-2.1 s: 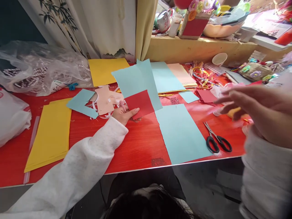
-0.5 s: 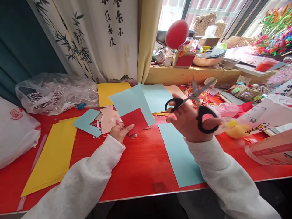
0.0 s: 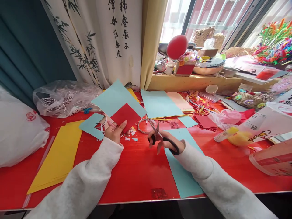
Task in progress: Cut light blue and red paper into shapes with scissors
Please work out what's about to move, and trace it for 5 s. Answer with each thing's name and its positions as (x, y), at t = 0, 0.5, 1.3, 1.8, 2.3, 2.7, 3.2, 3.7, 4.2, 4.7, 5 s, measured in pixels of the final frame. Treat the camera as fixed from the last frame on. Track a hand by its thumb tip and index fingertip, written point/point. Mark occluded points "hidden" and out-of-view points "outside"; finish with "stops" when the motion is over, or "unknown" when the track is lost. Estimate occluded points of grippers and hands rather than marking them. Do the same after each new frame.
red paper square: (126, 117) (134, 123) stops
light blue paper sheet: (119, 100) (128, 104) (130, 104) stops
left hand: (129, 121)/(122, 127) (136, 127)/(128, 136) (136, 127)/(126, 136) (137, 128)/(129, 135) (136, 127)/(127, 136) (137, 127)/(132, 134) (136, 127)/(131, 135) (137, 127)/(133, 134) (137, 127)/(134, 134) (137, 127)/(131, 134) (137, 127)/(131, 135)
right hand: (163, 147)/(150, 140) (150, 142)/(149, 142) (150, 141)/(151, 143) (150, 141)/(151, 144) (150, 141)/(155, 145) (149, 140)/(152, 144) (149, 141)/(154, 145) (148, 141)/(156, 145) (148, 141)/(154, 145) stops

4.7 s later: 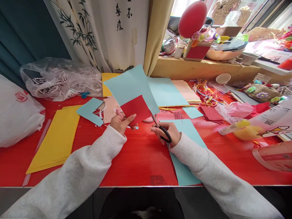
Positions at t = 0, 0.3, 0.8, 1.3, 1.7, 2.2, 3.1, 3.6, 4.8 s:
red paper square: (136, 110) (136, 110) (137, 111) (140, 113) stops
light blue paper sheet: (132, 87) (132, 87) (134, 87) (139, 89) (140, 91) (141, 92) (140, 92) (139, 92) (138, 92)
left hand: (138, 114)/(131, 121) (137, 114)/(131, 122) (137, 115)/(132, 123) (139, 117)/(131, 125) (140, 118)/(133, 125) (141, 120)/(133, 127) (141, 119)/(132, 127) (142, 119)/(136, 126) (142, 119)/(137, 124)

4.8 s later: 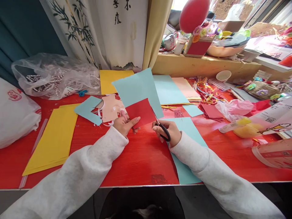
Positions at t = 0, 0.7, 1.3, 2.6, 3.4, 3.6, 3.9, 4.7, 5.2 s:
black-handled scissors: (160, 126) (160, 127) (162, 124) (162, 123) (166, 121) stops
light blue paper sheet: (138, 89) (138, 91) (138, 91) (139, 91) (142, 91) (145, 92) (143, 90) (154, 106) (155, 110)
left hand: (143, 117)/(137, 123) (141, 118)/(130, 125) (141, 117)/(130, 124) (141, 118)/(137, 123) (142, 118)/(137, 122) (143, 119)/(137, 123) (142, 118)/(136, 124) (141, 117)/(137, 122) (138, 114)/(133, 118)
right hand: (151, 127)/(156, 130) (150, 129)/(157, 131) (153, 125)/(156, 130) (156, 123)/(152, 125) (161, 123)/(154, 123) unknown

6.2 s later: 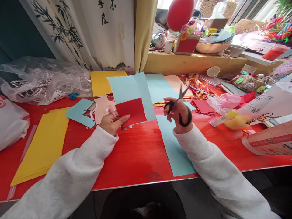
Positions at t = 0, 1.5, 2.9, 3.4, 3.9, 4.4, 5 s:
black-handled scissors: (178, 106) (163, 112) (154, 123) (159, 124) (167, 111) (165, 113) (164, 114)
red paper square: (131, 112) (129, 110) (134, 115) (127, 110) (137, 120) stops
light blue paper sheet: (131, 91) (128, 89) (135, 94) (124, 94) (141, 101) stops
left hand: (132, 116)/(128, 120) (130, 115)/(127, 119) (135, 119)/(131, 124) (130, 114)/(124, 120) (138, 122)/(134, 124) (139, 123)/(136, 129) (140, 118)/(138, 117)
right hand: (175, 101)/(163, 102) (158, 111)/(153, 106) (148, 123)/(149, 133) (158, 123)/(149, 130) (154, 117)/(159, 109) (150, 119)/(156, 107) (149, 119)/(154, 109)

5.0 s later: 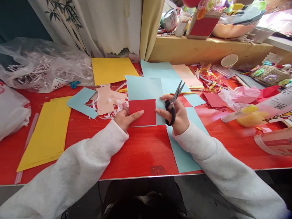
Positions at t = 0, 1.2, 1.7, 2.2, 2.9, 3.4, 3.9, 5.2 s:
black-handled scissors: (172, 106) (172, 105) (162, 120) (159, 120) (158, 119) stops
red paper square: (142, 113) (141, 114) (134, 108) (139, 112) stops
light blue paper sheet: (146, 92) (145, 92) (135, 83) (140, 87) (140, 90) (139, 86) stops
left hand: (145, 110)/(143, 108) (142, 113)/(132, 116) (136, 108)/(115, 118) (141, 111)/(119, 120) (141, 112)/(119, 121) (143, 112)/(120, 122) (143, 112)/(120, 122) (142, 112)/(123, 120)
right hand: (156, 111)/(161, 100) (157, 109)/(162, 100) (153, 124)/(153, 127) (150, 122)/(157, 130) (149, 122)/(152, 127) (147, 121)/(152, 127) (147, 122)/(155, 127) (152, 115)/(156, 127)

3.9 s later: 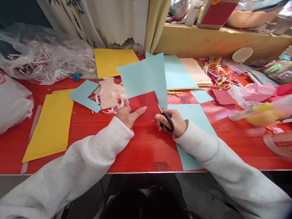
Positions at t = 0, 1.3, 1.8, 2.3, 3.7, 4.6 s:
black-handled scissors: (163, 114) (163, 113) (169, 115) (181, 119) (164, 116) (201, 98)
red paper square: (144, 106) (144, 107) (140, 107) (134, 109) hidden (138, 97)
light blue paper sheet: (145, 77) (145, 79) (148, 80) (148, 95) (160, 145) (159, 99)
left hand: (148, 107)/(124, 117) (147, 107)/(127, 114) (144, 105)/(139, 104) (136, 110)/(133, 106) unknown
right hand: (153, 117)/(160, 123) (159, 110)/(162, 123) (167, 113)/(161, 122) (191, 125)/(164, 122) (153, 127)/(160, 114) (202, 98)/(175, 92)

